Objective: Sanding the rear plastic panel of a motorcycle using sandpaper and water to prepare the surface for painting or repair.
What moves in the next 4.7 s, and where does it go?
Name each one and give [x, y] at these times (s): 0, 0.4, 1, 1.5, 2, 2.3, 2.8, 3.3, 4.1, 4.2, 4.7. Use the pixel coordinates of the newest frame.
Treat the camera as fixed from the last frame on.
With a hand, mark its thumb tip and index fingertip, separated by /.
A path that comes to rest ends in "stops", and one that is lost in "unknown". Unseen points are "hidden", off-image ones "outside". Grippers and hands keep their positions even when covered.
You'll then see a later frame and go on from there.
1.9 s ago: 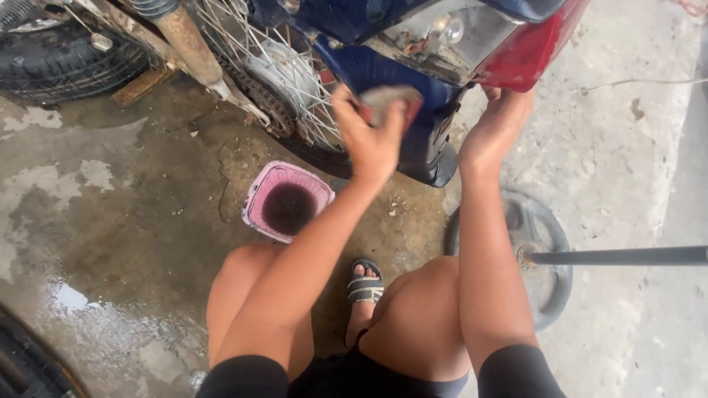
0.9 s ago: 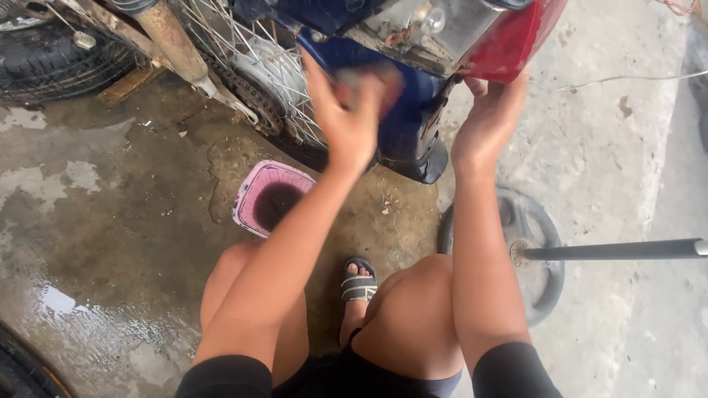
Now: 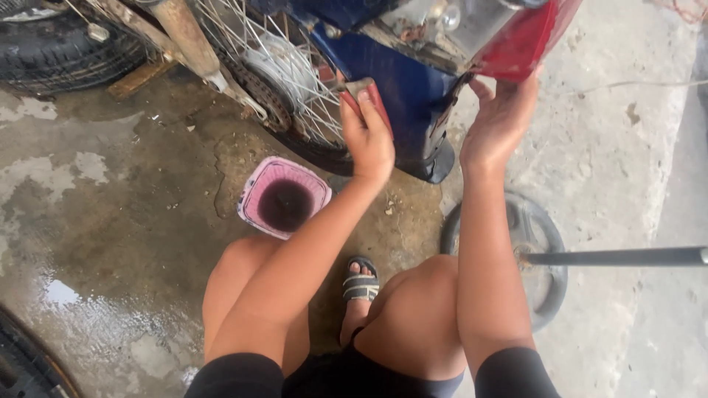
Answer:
folded red sandpaper: [362, 99] [331, 62] [326, 69] [310, 44] [341, 70] [339, 65] [326, 51] [318, 60] [343, 85] [352, 91] [359, 105]
left hand: [361, 95]/[348, 74] [328, 58]/[300, 32] [308, 52]/[319, 48] [303, 34]/[294, 21] [330, 59]/[324, 49] [319, 48]/[330, 37] [299, 35]/[299, 19] [319, 52]/[332, 52] [353, 79]/[355, 75] [360, 86]/[364, 85] [368, 102]/[367, 101]
right hand: [528, 79]/[506, 57] [540, 75]/[510, 49] [535, 75]/[513, 52] [521, 76]/[499, 61] [533, 74]/[503, 54] [536, 75]/[514, 44] [536, 72]/[512, 46] [521, 73]/[508, 48] [524, 75]/[500, 57] [526, 75]/[503, 60] [535, 75]/[509, 51]

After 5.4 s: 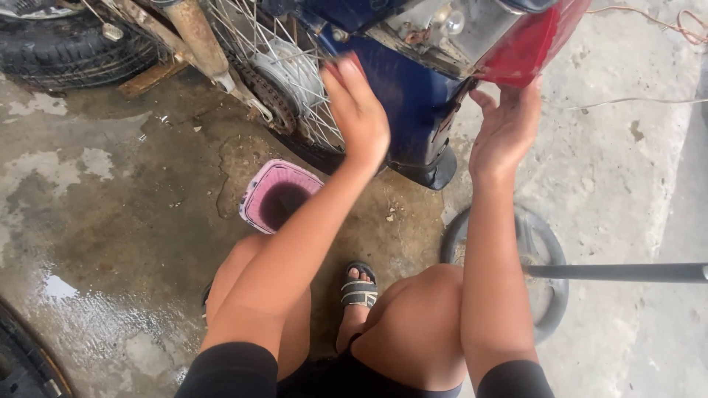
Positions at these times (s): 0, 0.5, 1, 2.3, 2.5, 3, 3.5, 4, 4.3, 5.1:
folded red sandpaper: [341, 70] [357, 88] [300, 109] [268, 210] [290, 192] [386, 114] [384, 98] [375, 80] [381, 91] [377, 68]
left hand: [344, 68]/[356, 66] [360, 87]/[368, 81] [287, 94]/[292, 108] [239, 187]/[226, 157] [254, 177]/[245, 150] [310, 148]/[300, 129] [295, 95]/[293, 90] [319, 97]/[329, 120] [319, 95]/[331, 95] [311, 84]/[334, 95]
right hand: [532, 84]/[506, 63] [519, 87]/[510, 71] [363, 147]/[361, 158] [266, 215]/[269, 202] [280, 204]/[278, 196] [391, 132]/[374, 106] [386, 119]/[376, 86] [322, 132]/[371, 67] [330, 139]/[374, 78] [324, 118]/[371, 55]

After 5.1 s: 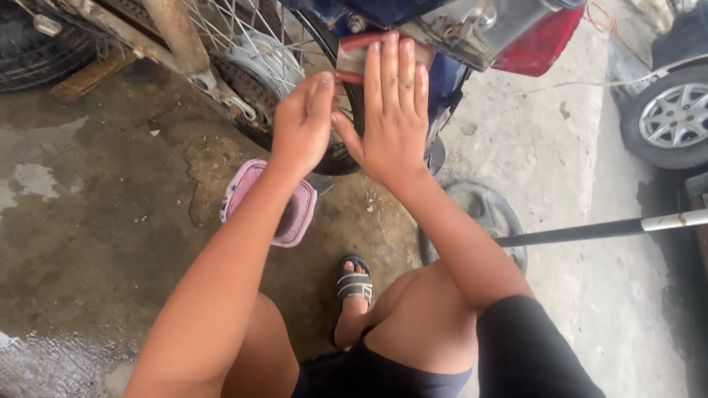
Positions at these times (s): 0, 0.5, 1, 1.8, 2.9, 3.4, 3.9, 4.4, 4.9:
folded red sandpaper: [382, 60] [384, 117] [384, 86] [382, 64] [380, 69] [393, 119] [364, 69] [384, 100] [398, 71]
left hand: [326, 78]/[341, 88] [341, 79]/[345, 67] [327, 70]/[334, 62] [326, 77]/[328, 67] [333, 69]/[354, 65] [308, 51]/[365, 71] [277, 45]/[365, 64] [273, 41]/[353, 51] [263, 50]/[326, 52]
right hand: [330, 112]/[373, 46] [346, 161]/[375, 108] [342, 131]/[378, 74] [332, 119]/[373, 53] [333, 125]/[374, 58] [348, 163]/[384, 112] [310, 130]/[359, 56] [334, 140]/[379, 90] [333, 106]/[401, 62]

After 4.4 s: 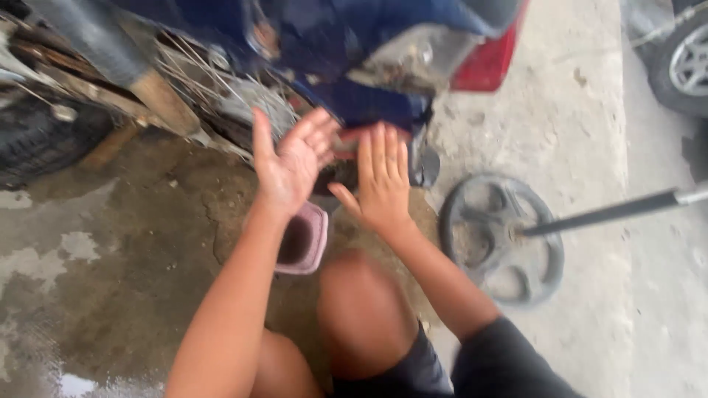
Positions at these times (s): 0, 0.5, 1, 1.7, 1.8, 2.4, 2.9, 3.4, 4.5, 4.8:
folded red sandpaper: [371, 143] [378, 116] [366, 155] [370, 144] [384, 156] [347, 129] [370, 138] [351, 108] [357, 110] [354, 118]
left hand: [253, 115]/[331, 106] [243, 128]/[306, 112] [280, 130]/[326, 122] [271, 136]/[298, 133] [261, 135]/[290, 130] [290, 154]/[300, 144] [268, 142]/[287, 130] [272, 149]/[288, 136] [291, 149]/[308, 136] [278, 148]/[296, 133]
right hand: [328, 187]/[363, 135] [322, 156]/[379, 107] [319, 193]/[360, 148] [335, 187]/[359, 135] [349, 195]/[376, 149] [316, 175]/[336, 118] [338, 181]/[363, 129] [313, 152]/[348, 95] [316, 160]/[348, 97] [323, 161]/[344, 104]

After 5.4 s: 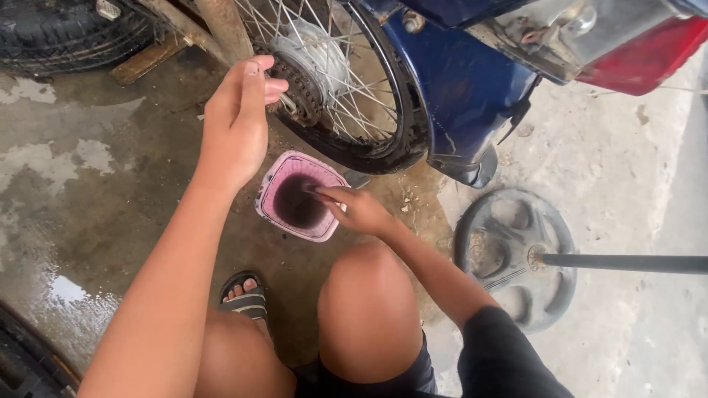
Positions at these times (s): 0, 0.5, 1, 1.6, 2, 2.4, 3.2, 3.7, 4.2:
folded red sandpaper: [321, 193] [294, 207] [340, 190] [413, 162] [407, 169] [393, 104] [416, 87] [428, 72] [430, 105]
left hand: [250, 68]/[276, 63] [257, 114]/[265, 103] [357, 156]/[348, 129] [411, 156]/[411, 141] [440, 163]/[437, 139] [413, 96]/[406, 79] [424, 103]/[451, 94] [425, 85]/[455, 76] [470, 114]/[463, 126]
right hand: [326, 204]/[317, 191] [302, 213]/[299, 211] [339, 207]/[330, 186] [425, 167]/[432, 151] [435, 176]/[451, 161] [546, 138]/[542, 134] [584, 64]/[571, 94] [555, 64]/[523, 68] [550, 61]/[503, 76]

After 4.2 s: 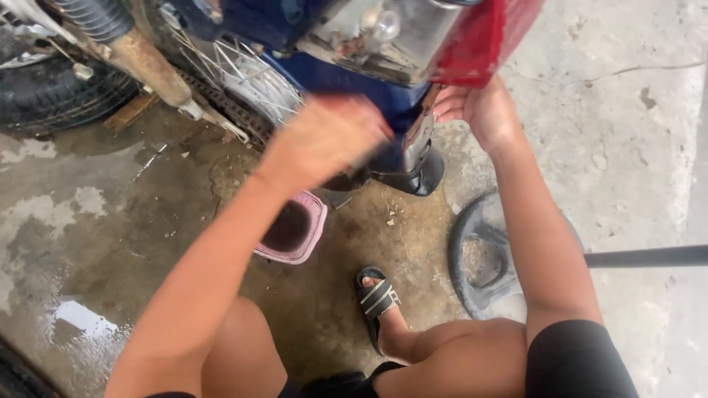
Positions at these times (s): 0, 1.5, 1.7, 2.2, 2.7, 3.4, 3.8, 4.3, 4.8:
folded red sandpaper: [348, 119] [304, 100] [314, 105] [315, 112] [322, 111] [333, 142] [308, 94] [317, 106] [320, 106]
left hand: [386, 124]/[390, 136] [313, 123]/[333, 113] [327, 129]/[343, 112] [327, 126]/[343, 115] [354, 145]/[324, 77] [328, 150]/[358, 145] [315, 120]/[339, 105] [363, 150]/[332, 81] [337, 144]/[346, 101]

